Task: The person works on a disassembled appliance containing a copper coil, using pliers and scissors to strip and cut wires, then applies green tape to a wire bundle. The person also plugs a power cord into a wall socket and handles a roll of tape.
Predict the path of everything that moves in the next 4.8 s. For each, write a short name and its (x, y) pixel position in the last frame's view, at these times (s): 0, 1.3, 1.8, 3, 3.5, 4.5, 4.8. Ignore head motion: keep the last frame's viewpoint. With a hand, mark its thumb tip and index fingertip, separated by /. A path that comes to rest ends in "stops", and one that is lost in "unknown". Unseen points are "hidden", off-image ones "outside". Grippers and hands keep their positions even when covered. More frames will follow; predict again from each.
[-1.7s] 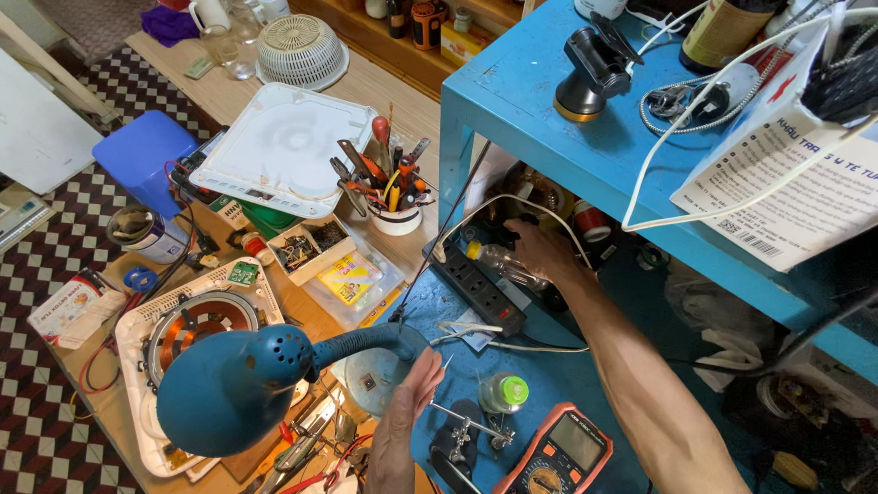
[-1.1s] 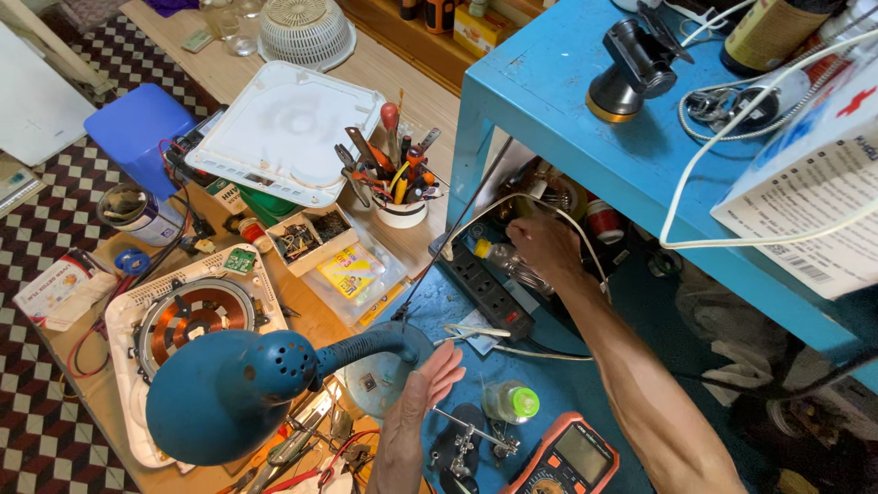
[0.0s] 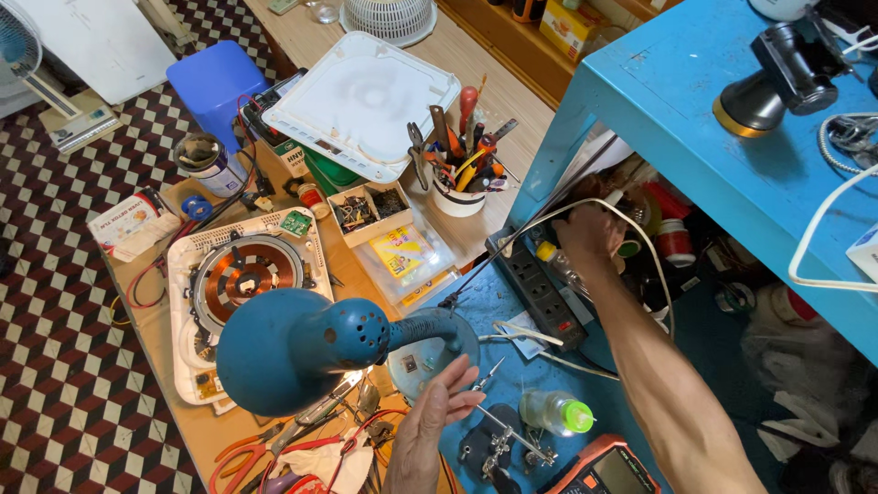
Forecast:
green tape roll: hidden (577, 213) (575, 272) (391, 463) outside outside (33, 355)
left hand: (426, 384)/(459, 362) (439, 387)/(451, 365) (477, 343)/(484, 321) (355, 447)/(403, 427) outside outside outside/(55, 340)
right hand: (553, 225)/(570, 229) (590, 199)/(585, 196) (581, 267)/(570, 250) (606, 250)/(621, 242) outside outside (2, 390)/(20, 367)

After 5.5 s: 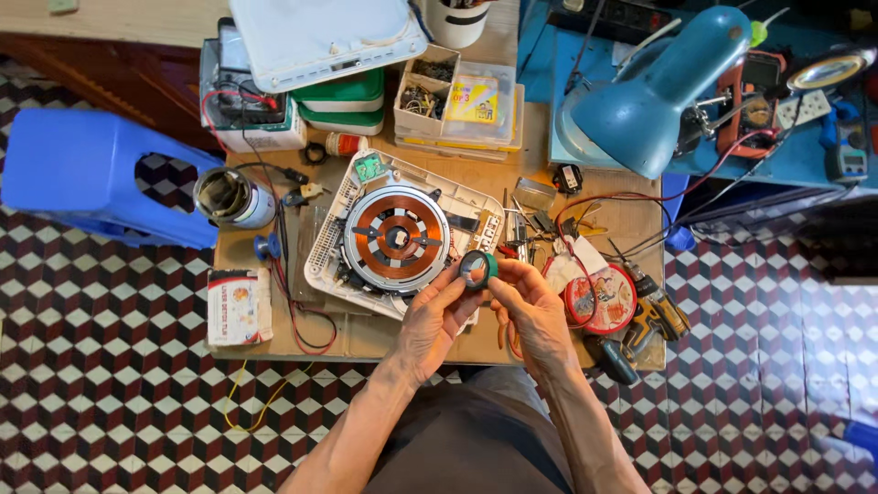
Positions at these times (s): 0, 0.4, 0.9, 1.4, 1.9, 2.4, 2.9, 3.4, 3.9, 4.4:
green tape roll: (476, 269) (492, 259) (502, 249) (507, 250) (498, 248) (506, 236) (493, 226) (491, 228) (487, 231) (483, 229)
left hand: (460, 280)/(473, 260) (471, 253)/(473, 238) (492, 255)/(500, 240) (494, 257)/(497, 249) (492, 248)/(509, 229) (505, 250)/(510, 244) (483, 231)/(493, 244) (478, 228)/(492, 240) (475, 229)/(486, 243) (474, 224)/(484, 244)
right hand: (496, 283)/(494, 267) (497, 265)/(492, 266) (500, 265)/(497, 265) (502, 264)/(505, 261) (513, 260)/(501, 260) (520, 240)/(507, 227) (483, 251)/(501, 210) (484, 252)/(497, 211) stops

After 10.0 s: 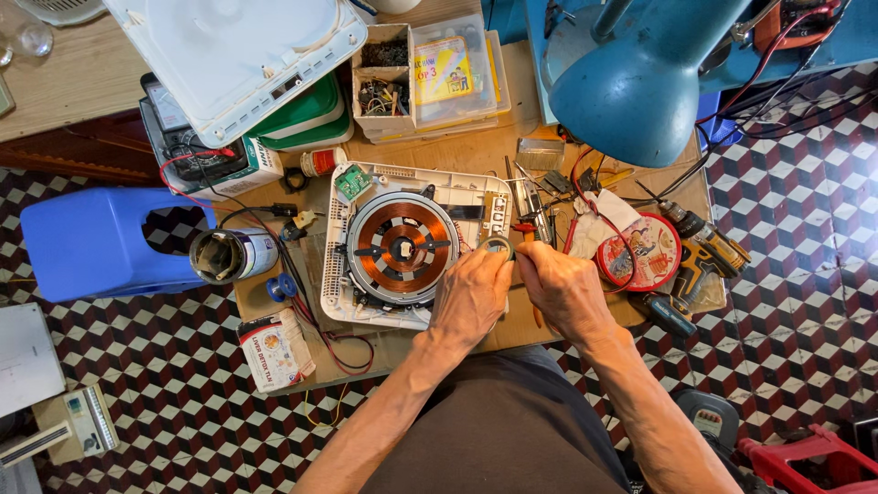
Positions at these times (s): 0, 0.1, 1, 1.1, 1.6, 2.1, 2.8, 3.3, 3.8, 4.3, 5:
green tape roll: (497, 250) (500, 252) (509, 252) (508, 250) (507, 251) (513, 255) (512, 259) (514, 260) (519, 261) (526, 264) (521, 275)
left hand: (508, 265)/(503, 270) (511, 265)/(504, 270) (515, 265)/(513, 263) (514, 264)/(513, 260) (516, 264)/(511, 263) (516, 264)/(516, 260) (522, 267)/(515, 273) (520, 269)/(518, 268) (521, 267)/(525, 270) (529, 270)/(528, 273) (520, 281)/(524, 283)
right hand: (520, 260)/(524, 254) (522, 258)/(526, 254) (532, 254)/(533, 245) (535, 255)/(533, 244) (529, 258)/(533, 253) (539, 253)/(538, 248) (531, 264)/(536, 257) (532, 262)/(538, 253) (539, 261)/(533, 251) (543, 256)/(545, 252) (560, 259)/(546, 255)

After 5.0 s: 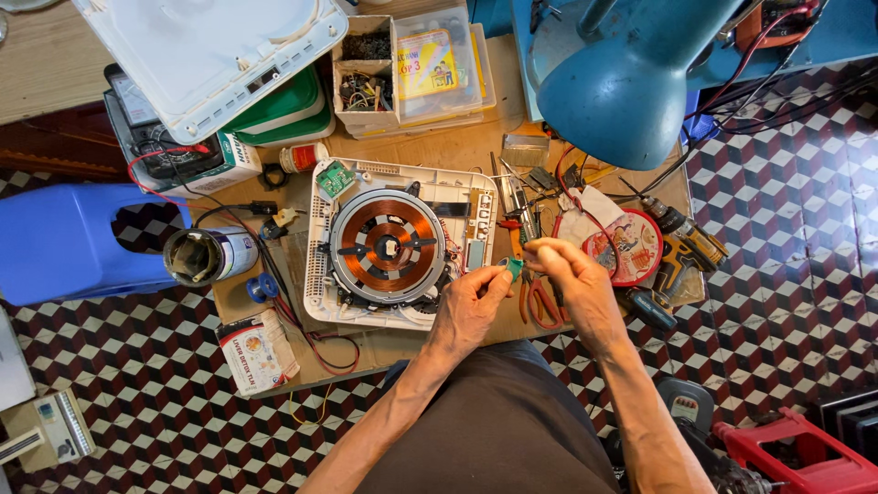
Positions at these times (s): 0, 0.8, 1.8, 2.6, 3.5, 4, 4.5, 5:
green tape roll: (509, 270) (512, 282) (495, 293) (483, 296) (495, 259) (507, 237) stops
orange-handled scissors: (532, 281) (532, 281) (532, 281) (532, 281) (556, 316) (565, 301) (565, 294) (586, 271)
left hand: (508, 277)/(512, 279) (509, 293)/(513, 299) (495, 278)/(512, 288) (491, 285)/(493, 292) (506, 244)/(510, 251) (531, 217)/(533, 223) (534, 211)/(533, 217) (530, 204)/(534, 213)
right hand: (548, 254)/(533, 249) (532, 253)/(526, 260) (530, 267)/(522, 272) (554, 290)/(552, 291) (574, 336)/(566, 342) (571, 324)/(572, 322) (560, 308)/(577, 316) (588, 274)/(572, 293)

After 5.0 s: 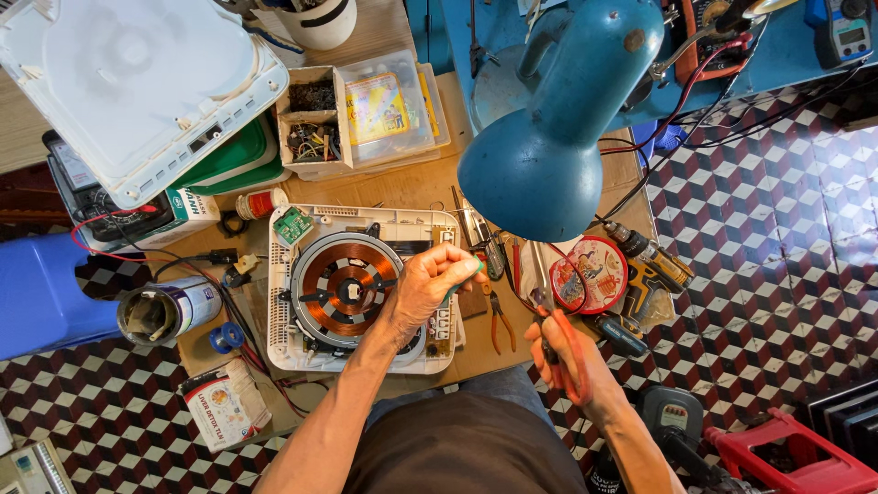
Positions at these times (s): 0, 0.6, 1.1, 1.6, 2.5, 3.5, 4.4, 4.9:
green tape roll: (449, 292) (423, 294) (439, 285) (450, 284) (457, 289) (459, 301) (396, 398) (427, 378)
orange-handled scissors: (546, 307) (529, 316) (529, 340) (516, 350) (539, 335) (560, 307) (513, 293) (548, 371)
left hand: (471, 263)/(478, 269) (425, 251)/(441, 282) (460, 280)/(464, 245) (475, 284)/(470, 242) (483, 286)/(466, 242) (481, 302)/(458, 257) (393, 376)/(391, 331) (425, 383)/(420, 323)
right hand: (539, 322)/(529, 338) (516, 342)/(556, 328) (555, 351)/(512, 364) (548, 359)/(500, 394) (545, 357)/(525, 347) (534, 324)/(546, 317) (489, 303)/(509, 302) (522, 392)/(522, 390)

